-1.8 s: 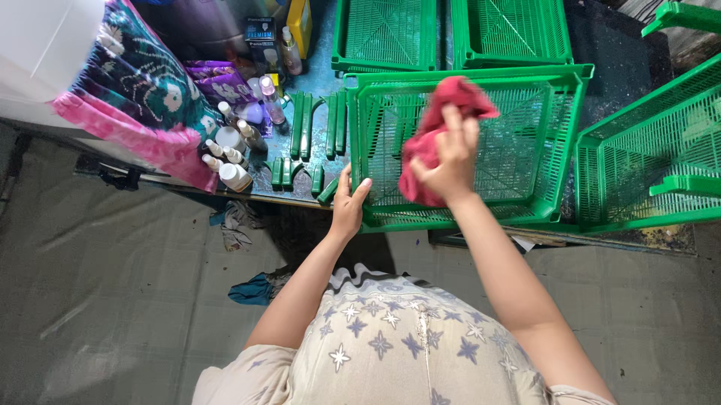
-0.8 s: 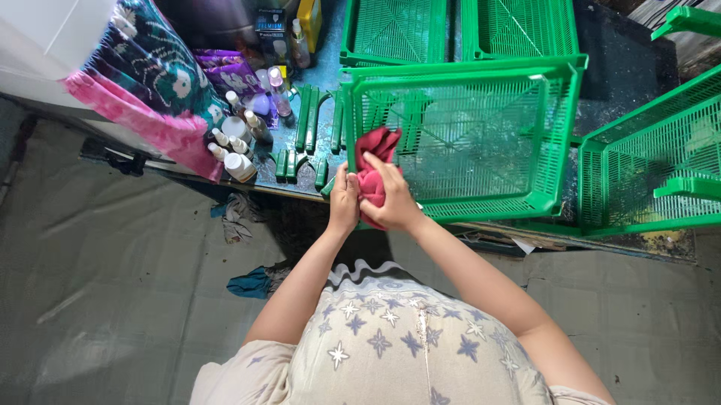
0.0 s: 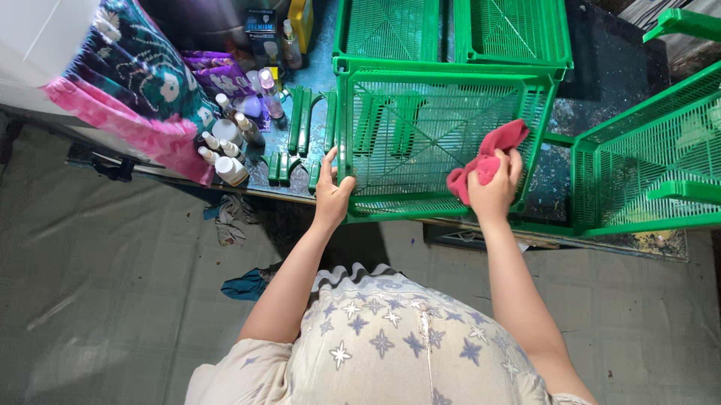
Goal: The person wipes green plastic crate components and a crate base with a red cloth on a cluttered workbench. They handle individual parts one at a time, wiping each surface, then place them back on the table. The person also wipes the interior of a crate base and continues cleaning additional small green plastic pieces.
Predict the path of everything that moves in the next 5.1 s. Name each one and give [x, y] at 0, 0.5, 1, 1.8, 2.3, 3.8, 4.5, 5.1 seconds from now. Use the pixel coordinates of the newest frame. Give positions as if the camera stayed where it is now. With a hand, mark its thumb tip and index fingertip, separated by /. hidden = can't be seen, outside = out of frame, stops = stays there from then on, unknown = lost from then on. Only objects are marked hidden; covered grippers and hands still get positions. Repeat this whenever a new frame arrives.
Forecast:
green plastic mesh tray: [442, 142] [445, 157] [431, 150] [464, 158] [493, 179] [445, 145] [470, 150] [429, 132]
red cloth: [484, 163] [396, 184] [481, 170] [373, 177] [411, 118] [477, 92] [417, 114] [472, 115]
left hand: [350, 179]/[337, 149] [360, 182]/[347, 155] [352, 177]/[341, 154] [359, 175]/[369, 166] [411, 203]/[386, 167] [356, 186]/[354, 150] [372, 172]/[364, 151] [348, 163]/[341, 145]
right hand: [473, 170]/[492, 147] [388, 216]/[382, 186] [472, 175]/[490, 158] [376, 216]/[367, 189] [401, 134]/[403, 104] [508, 110]/[524, 79] [432, 124]/[435, 86] [480, 145]/[494, 124]

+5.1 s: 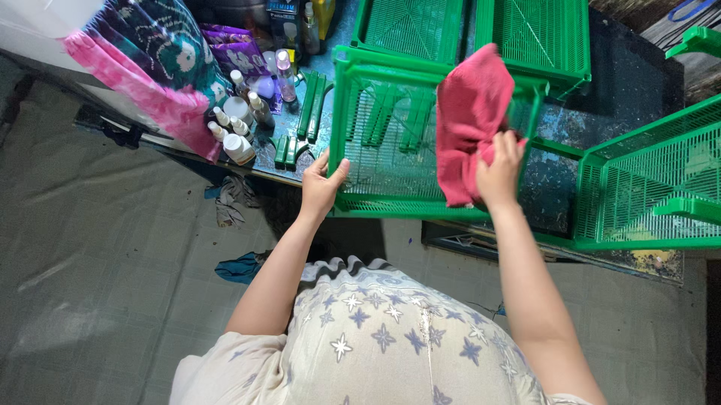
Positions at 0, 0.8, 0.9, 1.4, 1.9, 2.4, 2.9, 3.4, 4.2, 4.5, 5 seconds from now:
green plastic mesh tray: [430, 137] [425, 127] [416, 121] [384, 127] [384, 144] [425, 176] [429, 197] [406, 185] [365, 231] [339, 246] [312, 277]
red cloth: [473, 124] [373, 188] [383, 190] [434, 184] [464, 187] [487, 195] [482, 212] [462, 179] [394, 202] [365, 206] [318, 218]
left hand: [347, 162]/[341, 143] [333, 156]/[337, 151] [326, 154]/[331, 154] [303, 159]/[307, 168] [298, 174]/[300, 184] [326, 207]/[327, 200] [347, 234]/[346, 226] [342, 241]/[343, 238] [318, 306]/[316, 301] [305, 330]/[304, 325] [291, 376]/[289, 369]
right hand: [479, 155]/[494, 135] [348, 238]/[361, 219] [358, 229]/[373, 221] [413, 200]/[429, 205] [477, 193]/[503, 185] [523, 151]/[562, 132] [519, 168]/[540, 146] [476, 189]/[488, 152] [410, 212]/[399, 187] [379, 244]/[371, 205] [341, 227]/[319, 206]

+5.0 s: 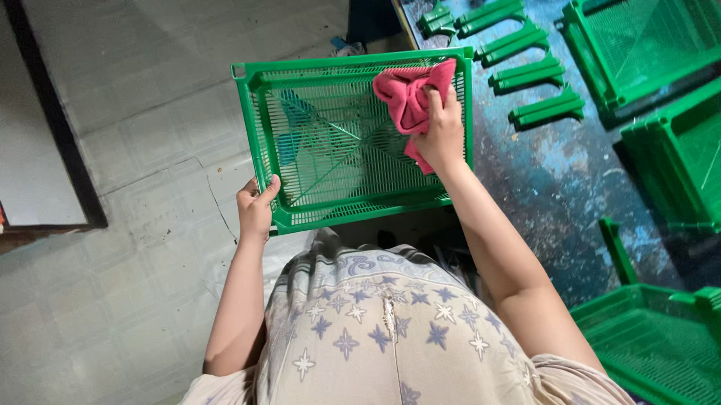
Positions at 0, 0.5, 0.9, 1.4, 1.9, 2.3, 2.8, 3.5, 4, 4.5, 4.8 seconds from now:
green plastic mesh tray: [358, 139] [358, 128] [352, 131] [316, 140] [291, 147] [282, 160] [310, 152] [331, 139] [368, 182] [355, 180] [361, 167]
red cloth: [412, 104] [402, 103] [371, 133] [336, 125] [302, 115] [305, 115] [283, 172] [313, 170] [359, 120] [431, 156] [397, 176]
left hand: [275, 178]/[278, 175] [279, 177]/[281, 172] [277, 183]/[277, 178] [252, 212]/[253, 206] [240, 234]/[240, 226] [232, 249]/[233, 240] [242, 228]/[242, 218] [248, 180]/[251, 173] [270, 189]/[274, 183] [259, 192]/[264, 178] [274, 186]/[280, 172]
right hand: [417, 132]/[425, 93] [416, 131]/[415, 101] [392, 161]/[378, 129] [363, 154]/[338, 122] [321, 140]/[297, 107] [324, 135]/[300, 104] [315, 189]/[282, 162] [325, 199]/[315, 165] [352, 140]/[364, 102] [441, 167]/[473, 141] [404, 217]/[417, 196]

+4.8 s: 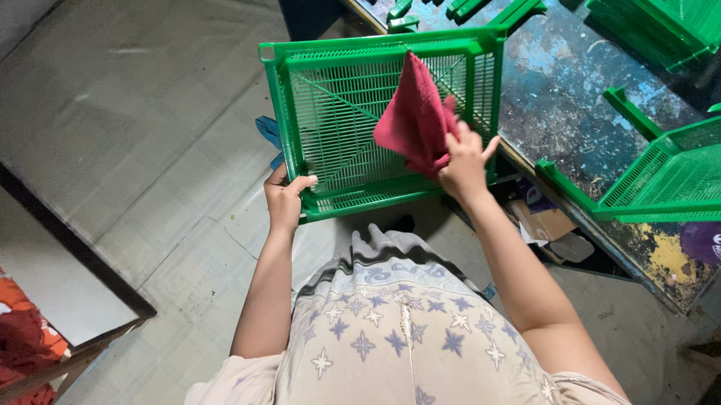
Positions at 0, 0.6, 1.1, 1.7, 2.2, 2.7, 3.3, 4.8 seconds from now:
green plastic mesh tray: [385, 124] [435, 107] [369, 61] [537, 94] [601, 54] outside outside outside
red cloth: [417, 121] [406, 159] [566, 95] [527, 107] [504, 140] [546, 134] [524, 127] [519, 146]
left hand: [311, 177]/[310, 162] [344, 144]/[346, 142] [298, 125]/[302, 122] [380, 129]/[390, 135] [423, 85]/[431, 87] [528, 27]/[506, 4] outside outside
right hand: [440, 158]/[445, 132] [416, 201]/[419, 182] [596, 113]/[608, 95] [542, 109]/[520, 88] [518, 114]/[492, 107] [543, 139]/[576, 127] [554, 131]/[587, 120] [639, 170]/[678, 151]

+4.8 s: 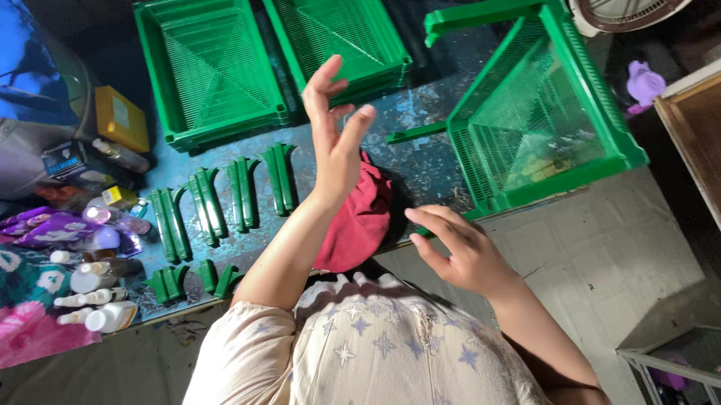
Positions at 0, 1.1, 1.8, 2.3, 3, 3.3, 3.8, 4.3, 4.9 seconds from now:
red cloth: [358, 219] [358, 219] [358, 219] [358, 219] [358, 219] [358, 219] [372, 220] [362, 194] [383, 280]
green plastic rack leg: [558, 183] [561, 204] [540, 180] [514, 191] [398, 191] [372, 205] [345, 224] [341, 222] [345, 201]
green mesh tray with legs: [541, 113] [557, 156] [571, 140] [568, 141] [555, 170] stops
left hand: [370, 112]/[337, 62] [533, 220]/[555, 185] [554, 201]/[521, 165] [523, 203]/[492, 195] [394, 184]/[400, 180] [367, 203]/[370, 195] [340, 220]/[339, 213] [336, 217]/[339, 209] [340, 203]/[344, 192]
right hand: [415, 238]/[414, 213] [598, 193]/[596, 158] [553, 190]/[588, 159] [554, 185]/[592, 151] [529, 200]/[573, 182] [424, 220]/[428, 203] [386, 213]/[388, 200] [388, 171]/[389, 167] [392, 247]/[388, 231]

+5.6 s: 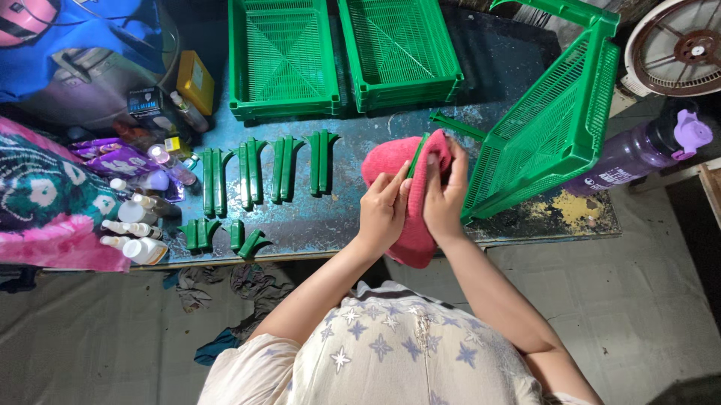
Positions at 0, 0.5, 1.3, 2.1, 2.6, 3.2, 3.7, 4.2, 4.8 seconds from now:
red cloth: [412, 197] [403, 220] [408, 229] [417, 240] [442, 218] [437, 202] [437, 205] [456, 162] [425, 240]
green plastic rack leg: [416, 160] [411, 158] [405, 170] [394, 169] [398, 181] [403, 179] [407, 175] [405, 183] [381, 162]
left hand: [407, 183]/[408, 162] [411, 174]/[403, 144] [407, 168]/[402, 146] [390, 154]/[394, 146] [395, 163]/[402, 157] [403, 161]/[406, 153] [407, 159]/[409, 149] [404, 163]/[409, 154] [373, 148]/[381, 142]
right hand: [432, 156]/[440, 138] [418, 182]/[422, 155] [410, 211]/[421, 179] [422, 219]/[423, 206] [413, 218]/[409, 198] [412, 215]/[414, 188] [427, 191]/[426, 171] [430, 159]/[432, 133] [409, 221]/[399, 203]

